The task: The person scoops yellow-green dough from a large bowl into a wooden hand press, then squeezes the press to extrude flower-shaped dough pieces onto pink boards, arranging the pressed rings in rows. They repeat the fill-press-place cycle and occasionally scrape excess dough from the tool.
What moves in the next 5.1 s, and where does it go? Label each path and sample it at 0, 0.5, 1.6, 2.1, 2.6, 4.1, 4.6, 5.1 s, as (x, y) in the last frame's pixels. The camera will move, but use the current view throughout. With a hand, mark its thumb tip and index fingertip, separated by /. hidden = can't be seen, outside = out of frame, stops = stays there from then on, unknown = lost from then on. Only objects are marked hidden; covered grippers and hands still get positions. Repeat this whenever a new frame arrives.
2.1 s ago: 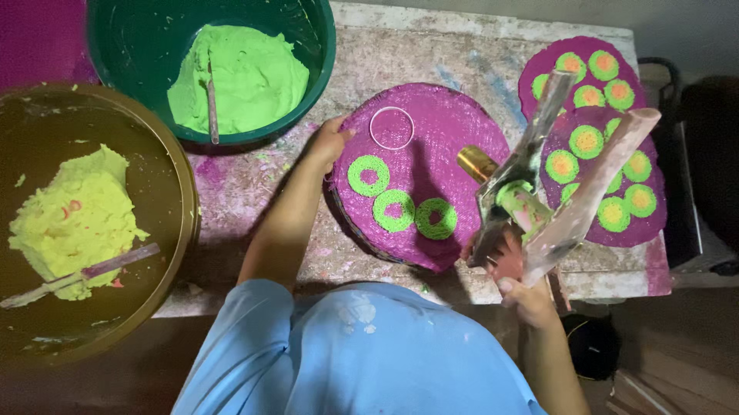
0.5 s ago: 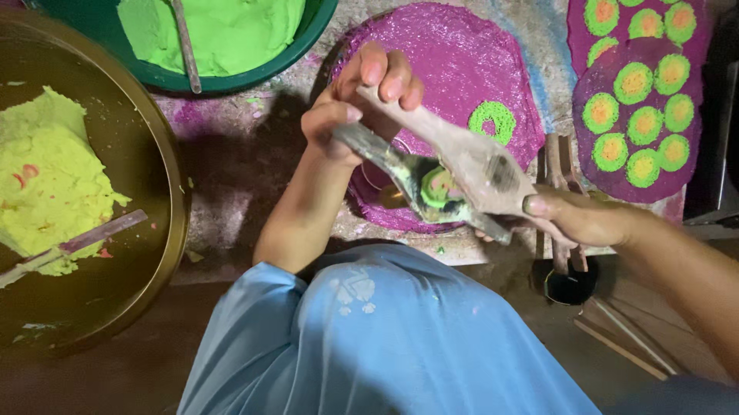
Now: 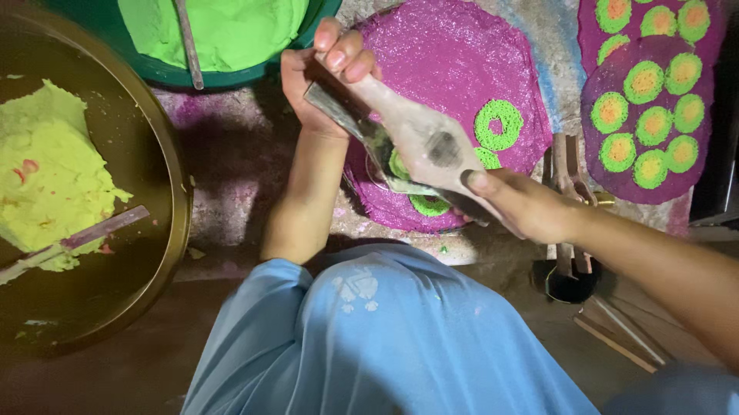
wooden hand press with brass nozzle: (418, 148) (428, 129) (565, 154) (584, 165) (557, 154) (435, 167) (408, 141) (403, 118)
white plastic ring mold: (382, 168) (382, 168) (392, 163) (397, 96) (381, 139) (394, 160) stops
left hand: (294, 55)/(319, 54) (323, 36)/(354, 41) (388, 194)/(404, 118) (356, 92)/(343, 40) (371, 170)/(371, 163) (303, 67)/(382, 52) (291, 56)/(323, 76) (289, 21)/(322, 53)
right hand: (478, 178)/(463, 214) (478, 168)/(463, 170) (622, 226)/(530, 196) (625, 238)/(537, 199) (597, 220)/(512, 196) (498, 181)/(461, 205) (456, 161)/(460, 190) (443, 150)/(445, 145)

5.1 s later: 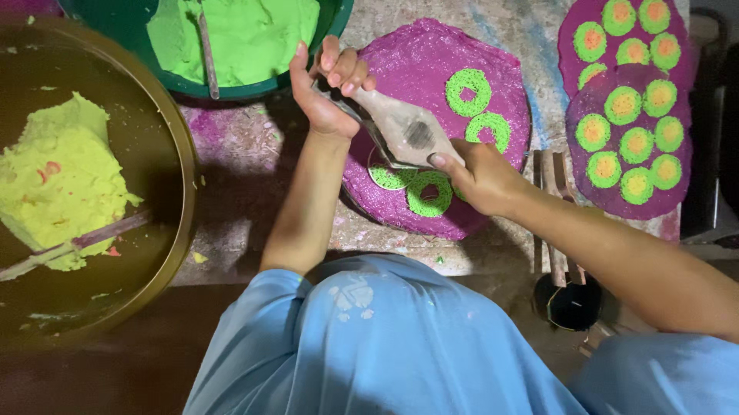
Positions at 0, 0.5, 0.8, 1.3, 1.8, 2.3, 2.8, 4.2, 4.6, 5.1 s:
wooden hand press with brass nozzle: (398, 127) (459, 123) (561, 131) (602, 181) (478, 149) (455, 128) (451, 114) (389, 258) (362, 376) (132, 230)
white plastic ring mold: (391, 168) (391, 168) (395, 165) (443, 140) (445, 148) stops
left hand: (298, 40)/(325, 68) (359, 64)/(404, 65) (388, 196)/(402, 126) (429, 170)/(454, 101) (402, 40)/(466, 54) (367, 34)/(394, 65) (362, 15)/(392, 46) (420, 293)/(454, 249) (339, 365)/(350, 353) (14, 322)/(120, 304)
right hand: (435, 155)/(438, 155) (509, 150)/(508, 158) (599, 177)/(543, 179) (628, 239)/(563, 217) (527, 176)/(508, 213) (492, 145)/(497, 171) (483, 134)/(489, 135) (461, 313)/(482, 266) (413, 410)/(419, 351) (300, 109)/(289, 117)

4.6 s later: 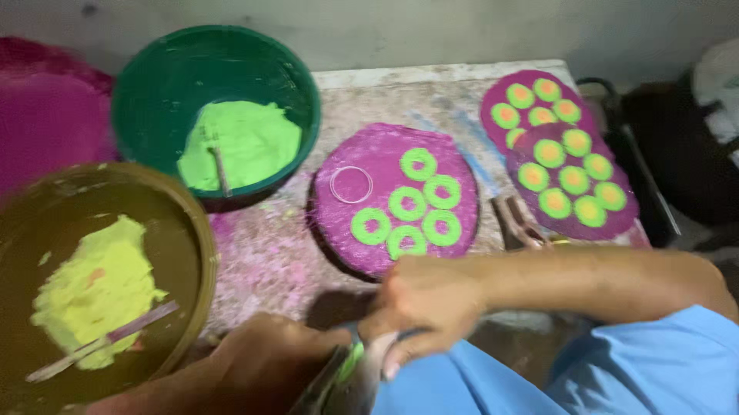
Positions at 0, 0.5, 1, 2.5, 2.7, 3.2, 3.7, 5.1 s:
wooden hand press with brass nozzle: (352, 369) (174, 262) (104, 120) (223, 179) (220, 193) (234, 213) (238, 219) (245, 211)
flat spatula for green dough: (218, 164) (218, 164) hidden hidden (327, 179) (317, 199) (352, 196) hidden
left hand: (334, 369)/(343, 360) (89, 338)/(161, 325) (145, 137)/(132, 126) (240, 202)/(221, 169) (241, 216)/(227, 202) (265, 220)/(247, 195) (257, 228)/(237, 194) (259, 208)/(228, 167)
right hand: (392, 376)/(394, 336) (281, 170)/(273, 174) (230, 157)/(241, 147) (253, 196)/(242, 191) (312, 207)/(283, 195) (299, 214)/(267, 197) (343, 228)/(324, 210) (300, 222)/(290, 213)

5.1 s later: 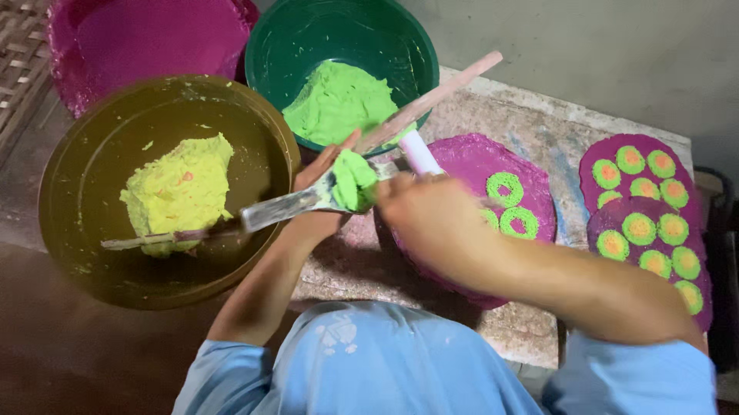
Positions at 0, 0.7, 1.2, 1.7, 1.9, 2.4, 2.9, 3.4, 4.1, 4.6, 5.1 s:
wooden hand press with brass nozzle: (352, 175) (324, 122) (331, 114) (396, 127) (431, 190) (441, 265) (552, 260) (585, 262) (468, 244) (443, 211) (446, 197)
white plastic ring mold: (431, 184) (431, 184) (431, 184) (431, 184) (431, 184) (431, 184) (431, 184) (426, 216) (424, 223) stops
flat spatula for green dough: hidden (375, 196) (366, 193) (346, 126) stops
left hand: (364, 178)/(355, 129) (339, 140)/(306, 96) (348, 118)/(310, 93) (375, 195)/(392, 168) (406, 235)/(411, 188) (436, 295)/(456, 265) (418, 183)/(404, 154) (403, 245)/(419, 230) (407, 169)/(449, 145) (370, 146)/(387, 151) (389, 128)/(401, 138)
right hand: (404, 206)/(398, 195) (404, 217)/(395, 195) (397, 205)/(391, 186) (454, 86)/(413, 54) (522, 143)/(472, 88) (456, 296)/(482, 247) (523, 331)/(525, 298) (549, 325)/(542, 282) (513, 276)/(476, 298) (481, 235)/(477, 275) (476, 226)/(471, 244)

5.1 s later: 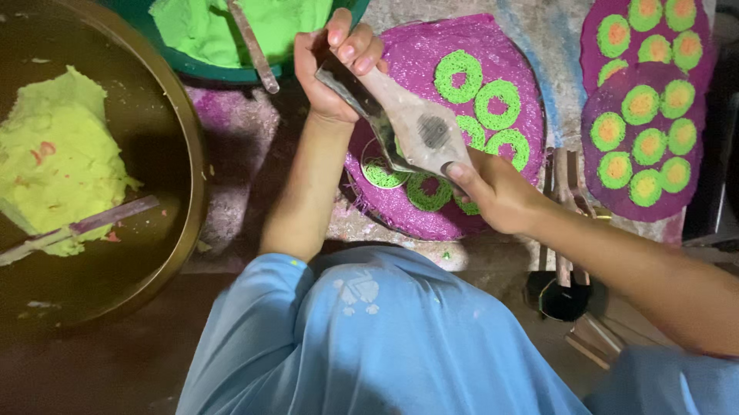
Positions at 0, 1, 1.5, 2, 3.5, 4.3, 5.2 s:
wooden hand press with brass nozzle: (410, 127) (591, 159) (550, 150) (433, 86) (594, 128) (468, 178) (199, 216)
white plastic ring mold: (386, 164) (402, 142) (425, 119) (419, 124) (419, 121) (407, 65) (407, 65)
left hand: (312, 28)/(332, 43) (394, 175)/(407, 95) (439, 129)/(426, 38) outside/(356, 20) (422, 152)/(424, 74) (468, 191)/(495, 166) (166, 248)/(187, 258)
right hand: (452, 163)/(447, 176) (647, 221)/(550, 195) (575, 192)/(529, 199) (474, 112)/(480, 147) (623, 182)/(557, 176) (496, 251)/(501, 217) (338, 169)/(341, 145)

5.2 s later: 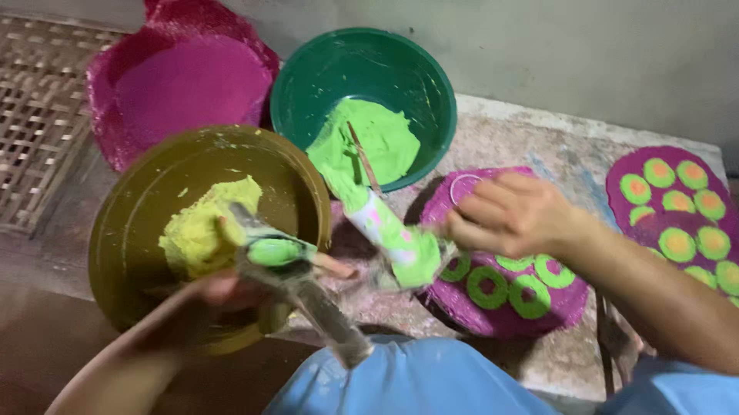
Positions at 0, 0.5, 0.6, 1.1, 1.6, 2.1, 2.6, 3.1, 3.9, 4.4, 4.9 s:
wooden hand press with brass nozzle: (341, 259) (292, 145) (276, 143) (298, 177) (292, 139) (342, 179) (293, 169) (300, 148) (310, 105) (327, 127) (358, 186)
flat spatula for green dough: (364, 159) (385, 143) (389, 140) (402, 112) (390, 155) (373, 185) (304, 160) (357, 177) (433, 122) (396, 152) (378, 218)
left hand: (299, 288)/(304, 302) (297, 181)/(306, 178) (284, 183)/(290, 176) (295, 211)/(303, 204) (309, 167)/(319, 165) (360, 191)/(355, 159) (323, 182)/(309, 156) (319, 158)/(290, 127) (333, 130)/(330, 126) (353, 142)/(344, 138) (371, 195)/(370, 172)
right hand: (444, 232)/(451, 216) (365, 157)/(371, 139) (400, 150)/(397, 142) (434, 124)/(411, 104) (404, 163)/(392, 148) (409, 196)/(384, 193) (387, 210)/(342, 159) (401, 216)/(384, 181) (454, 168)/(445, 139) (422, 181)/(412, 153) (406, 216)/(400, 196)

